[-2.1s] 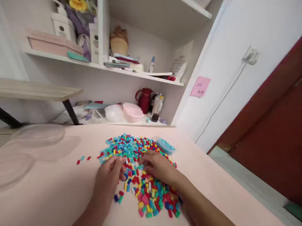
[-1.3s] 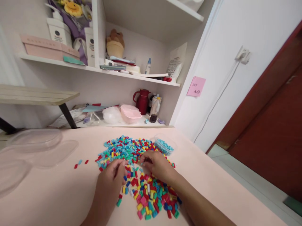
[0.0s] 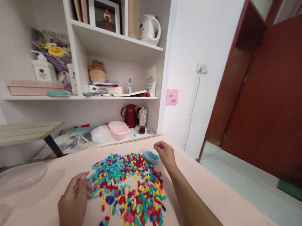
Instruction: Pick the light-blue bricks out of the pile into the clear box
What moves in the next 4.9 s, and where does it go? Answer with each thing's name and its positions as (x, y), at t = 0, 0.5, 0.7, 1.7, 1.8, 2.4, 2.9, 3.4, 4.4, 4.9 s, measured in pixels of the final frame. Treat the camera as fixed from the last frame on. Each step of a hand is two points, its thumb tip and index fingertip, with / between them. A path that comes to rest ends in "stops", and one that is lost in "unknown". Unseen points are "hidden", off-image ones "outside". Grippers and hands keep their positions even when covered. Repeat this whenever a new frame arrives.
left hand: (88, 175)/(90, 174) (99, 176)/(99, 176) (111, 181)/(113, 183) (117, 191)/(122, 195) (117, 190)/(120, 200) (105, 181)/(106, 183) (106, 181)/(108, 183) (103, 180)/(106, 180) (109, 182)/(110, 179) (116, 184)/(118, 177)
right hand: (156, 146)/(155, 146) (138, 164)/(135, 165) (133, 182)/(129, 185) (132, 188)/(121, 193) (132, 190)/(120, 198) (126, 193)/(113, 196) (127, 193)/(122, 200) (119, 197)/(110, 201) (119, 182)/(119, 182) (120, 177)/(117, 180)

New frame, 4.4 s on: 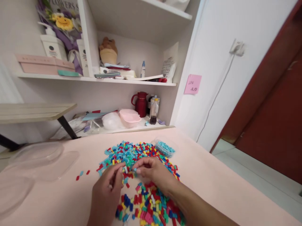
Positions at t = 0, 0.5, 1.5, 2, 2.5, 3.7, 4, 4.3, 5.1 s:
light-blue brick: (135, 169) (135, 170) (143, 163) (147, 160) hidden hidden hidden hidden hidden
left hand: (123, 170)/(124, 167) (131, 174)/(133, 166) (128, 173)/(129, 172) (126, 174)/(126, 171) (128, 175)/(129, 172) (125, 172)/(126, 170) (124, 172)/(125, 170) (128, 174)/(128, 172) (130, 175)/(131, 166)
right hand: (134, 172)/(134, 171) (137, 168)/(132, 170) (136, 171)/(132, 167) (146, 154)/(143, 154) (147, 207)/(140, 211) (152, 158)/(147, 158) (145, 170)/(139, 172) (148, 170)/(141, 170) (138, 171)/(136, 167)

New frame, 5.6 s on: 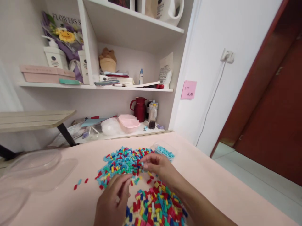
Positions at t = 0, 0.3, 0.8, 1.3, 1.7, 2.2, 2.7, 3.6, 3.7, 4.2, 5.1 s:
light-blue brick: (142, 164) (169, 142) hidden hidden hidden hidden hidden hidden hidden hidden hidden
light-blue brick: hidden hidden hidden (137, 182) (135, 180) (134, 177) (132, 178) (132, 178) (132, 178) (133, 177) hidden
left hand: (129, 184)/(131, 178) (128, 184)/(129, 178) (121, 179)/(122, 175) (122, 180)/(124, 176) (124, 180)/(126, 177) (130, 182)/(133, 174) (130, 181)/(131, 179) (131, 181)/(131, 179) (131, 181)/(131, 178) (133, 182)/(128, 178) (115, 172)/(114, 172)
right hand: (143, 166)/(142, 163) (170, 143)/(167, 140) (151, 162)/(146, 162) (140, 186)/(135, 183) (140, 179)/(135, 183) (135, 175)/(134, 176) (134, 174)/(134, 175) (133, 177)/(131, 178) (132, 177)/(131, 177) (133, 175)/(133, 178) (155, 154)/(150, 154)

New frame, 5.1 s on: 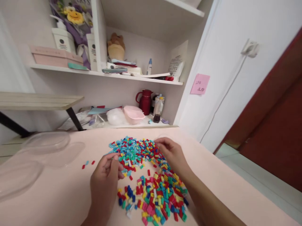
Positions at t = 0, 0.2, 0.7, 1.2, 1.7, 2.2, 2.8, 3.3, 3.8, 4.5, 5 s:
light-blue brick: hidden hidden hidden (137, 174) (136, 165) (136, 164) (137, 160) (175, 135) hidden hidden hidden
light-blue brick: hidden hidden hidden hidden hidden hidden hidden hidden (133, 177) (134, 170) (135, 165)
left hand: (120, 157)/(118, 157) (113, 157)/(112, 157) (113, 158)/(113, 160) (118, 160)/(117, 162) (133, 165)/(131, 163) (137, 168)/(134, 166) (135, 167)/(133, 166) (120, 158)/(119, 157) (117, 158)/(118, 158) (115, 159)/(116, 160) (131, 165)/(131, 160)
right hand: (159, 144)/(154, 144) (136, 175)/(127, 174) (141, 172)/(133, 172) (142, 173)/(136, 175) (140, 164)/(136, 166) (139, 163)/(134, 165) (140, 161)/(136, 161) (178, 136)/(176, 133) (146, 160)/(139, 161) (136, 177)/(130, 178) (137, 166)/(135, 167)

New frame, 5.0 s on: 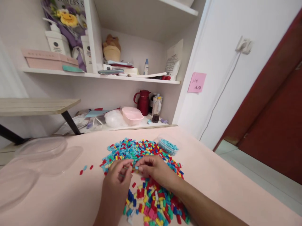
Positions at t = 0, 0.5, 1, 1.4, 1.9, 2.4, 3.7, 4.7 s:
light-blue brick: (136, 168) (136, 166) (134, 165) (136, 167) (135, 167) (136, 166) (173, 136) hidden
right hand: (138, 168)/(136, 170) (138, 165)/(138, 170) (139, 167)/(135, 165) (139, 166)/(137, 167) (140, 167)/(136, 167) (140, 167)/(138, 166) (176, 137)/(174, 136) (158, 165)/(154, 163)

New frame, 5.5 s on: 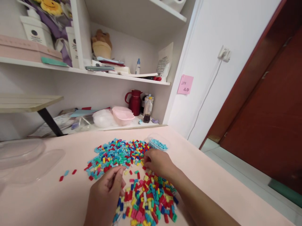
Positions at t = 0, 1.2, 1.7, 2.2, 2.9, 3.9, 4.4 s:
light-blue brick: hidden (123, 172) (123, 172) (124, 172) (124, 174) (123, 174) (134, 158)
left hand: (125, 170)/(125, 172) (127, 173)/(123, 174) (119, 165)/(117, 178) (121, 164)/(124, 180) (123, 165)/(123, 184) (122, 165)/(123, 190) (121, 170)/(123, 183)
right hand: (148, 166)/(146, 165) (125, 168)/(124, 176) (126, 176)/(119, 163) (125, 173)/(124, 174) (123, 174)/(124, 176) (123, 175)/(124, 177) (138, 155)/(138, 157)

